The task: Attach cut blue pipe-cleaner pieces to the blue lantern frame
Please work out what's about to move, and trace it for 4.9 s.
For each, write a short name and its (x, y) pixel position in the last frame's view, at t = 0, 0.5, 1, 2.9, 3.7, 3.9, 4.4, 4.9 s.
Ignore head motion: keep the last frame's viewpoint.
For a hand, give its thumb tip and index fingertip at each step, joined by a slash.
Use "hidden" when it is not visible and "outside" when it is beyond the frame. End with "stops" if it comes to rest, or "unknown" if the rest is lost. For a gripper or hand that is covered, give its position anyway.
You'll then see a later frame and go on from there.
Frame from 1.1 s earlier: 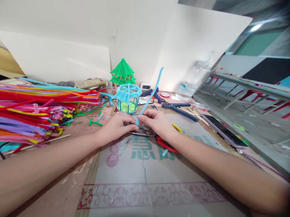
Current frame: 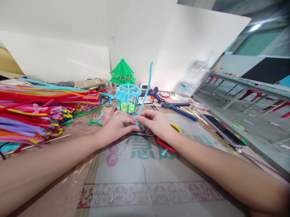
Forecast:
long blue pipe cleaner: (147, 91) (149, 91) (149, 89) (141, 81) (144, 93) (145, 93) (147, 90) (148, 90)
red and yellow handled scissors: (159, 137) (159, 137) (159, 137) (180, 120) (169, 124) (169, 125) (167, 126) (167, 126)
left hand: (139, 128)/(136, 130) (140, 128)/(136, 129) (138, 122)/(138, 127) (134, 117)/(132, 122) (137, 123)/(135, 128) (137, 124)/(135, 130) stops
right hand: (136, 117)/(140, 122) (136, 116)/(140, 121) (136, 117)/(139, 121) (178, 124)/(169, 115) (166, 132)/(160, 125) (166, 133)/(160, 127) (165, 135)/(161, 130) (166, 135)/(160, 129)

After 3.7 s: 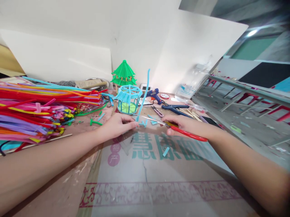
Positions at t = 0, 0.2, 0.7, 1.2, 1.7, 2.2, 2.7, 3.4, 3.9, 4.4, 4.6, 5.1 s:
long blue pipe cleaner: (145, 95) (147, 94) (148, 92) (150, 91) (151, 93) (150, 93) (149, 102) (149, 111) (149, 111) (148, 107) (149, 106) (150, 95)
red and yellow handled scissors: (169, 125) (169, 126) (168, 128) (168, 127) (167, 127) (167, 127) (168, 128) (158, 133) (156, 135) stops
short blue pipe cleaner piece: (137, 119) (137, 120) (137, 121) (137, 121) (137, 121) (137, 121) (138, 121) (134, 115) (134, 115) (135, 117) (133, 114) (135, 116)
right hand: (167, 133)/(160, 126) (166, 134)/(161, 128) (165, 136)/(161, 131) (167, 136)/(161, 130) (166, 136)/(162, 131) (165, 135)/(162, 132) (164, 136)/(162, 134) (162, 137)/(153, 128) (150, 119)/(154, 122) (146, 115)/(153, 118) (149, 112)/(154, 112) (140, 117)/(139, 114)

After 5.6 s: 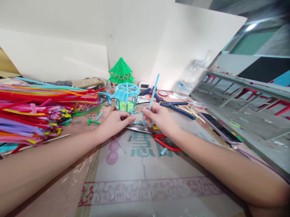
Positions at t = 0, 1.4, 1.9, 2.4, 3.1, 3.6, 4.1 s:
long blue pipe cleaner: (153, 95) (159, 99) (149, 100) (141, 98) stops
short blue pipe cleaner piece: (132, 113) (134, 115) (135, 117) stops
left hand: (136, 117)/(130, 126) (135, 118)/(136, 113) (136, 118)/(135, 120) (137, 121)/(137, 122) (137, 122)/(136, 125) stops
right hand: (141, 109)/(144, 113) (141, 113)/(141, 112) (139, 116)/(139, 119) (136, 118)/(139, 118) (136, 117)/(140, 118) (136, 118)/(140, 117) (137, 117)/(137, 120)

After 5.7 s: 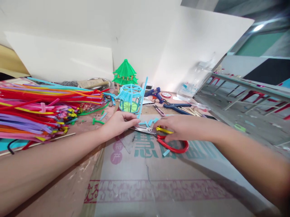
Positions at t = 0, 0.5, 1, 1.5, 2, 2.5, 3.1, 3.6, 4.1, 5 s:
long blue pipe cleaner: (143, 98) (145, 95) (139, 93) (145, 97) (146, 97) (145, 97) (140, 113) stops
red and yellow handled scissors: (159, 134) (159, 132) (182, 118) (169, 124) (167, 124) (167, 125) (168, 121) (157, 132) (152, 133) (152, 133)
short blue pipe cleaner piece: (138, 117) (138, 116) (138, 116) (139, 117) (139, 117) (139, 118) (139, 117) (134, 112) (135, 115) hidden
left hand: (141, 121)/(138, 126) (140, 119)/(138, 124) (138, 116)/(137, 120) (140, 120)/(138, 125) (140, 121)/(140, 125) (140, 122)/(140, 125) (140, 121)/(139, 125) (136, 117)/(137, 110) (135, 115)/(137, 113) (135, 113)/(137, 114)
right hand: (165, 137)/(156, 130) (170, 138)/(155, 128) (178, 124)/(169, 114) (166, 132)/(160, 125) (163, 132)/(158, 127) (163, 134)/(157, 127) (164, 128)/(160, 126) (162, 136)/(151, 127) (155, 133)/(152, 130) (147, 110)/(146, 111)

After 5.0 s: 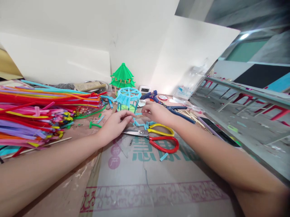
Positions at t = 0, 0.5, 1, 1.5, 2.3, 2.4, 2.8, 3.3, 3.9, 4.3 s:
long blue pipe cleaner: (138, 115) (145, 108) (143, 106) (139, 110) (141, 106) (140, 105) (143, 108) (144, 108) (140, 105) (141, 104)
left hand: (133, 117)/(135, 117) (133, 117)/(135, 117) (135, 119)/(136, 120) (134, 120)/(137, 114) (138, 123)/(136, 127) (138, 123)/(135, 128) (136, 123)/(132, 131) (136, 124)/(134, 131) stops
right hand: (145, 113)/(143, 114) (150, 116)/(149, 114) (137, 117)/(140, 120) (135, 122)/(136, 119) (136, 120)/(138, 121) (136, 120)/(138, 120) (137, 118)/(140, 119) (137, 118)/(141, 119) (137, 118)/(137, 121) (136, 120)/(138, 122)

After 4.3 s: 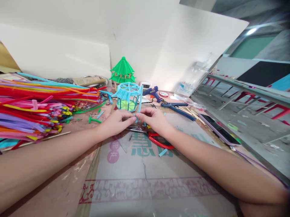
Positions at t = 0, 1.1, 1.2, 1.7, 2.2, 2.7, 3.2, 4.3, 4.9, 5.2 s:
red and yellow handled scissors: (149, 132) (149, 132) (149, 132) (149, 132) (149, 132) (149, 132) (149, 132) (159, 131) (178, 117) (169, 120)
right hand: (136, 115)/(137, 117) (135, 115)/(137, 118) (135, 115)/(137, 118) (136, 114)/(138, 117) (136, 114)/(137, 117) (135, 116)/(138, 118) (155, 129)/(146, 125) (174, 133)/(154, 127) (177, 124)/(170, 119) (171, 129)/(162, 122)

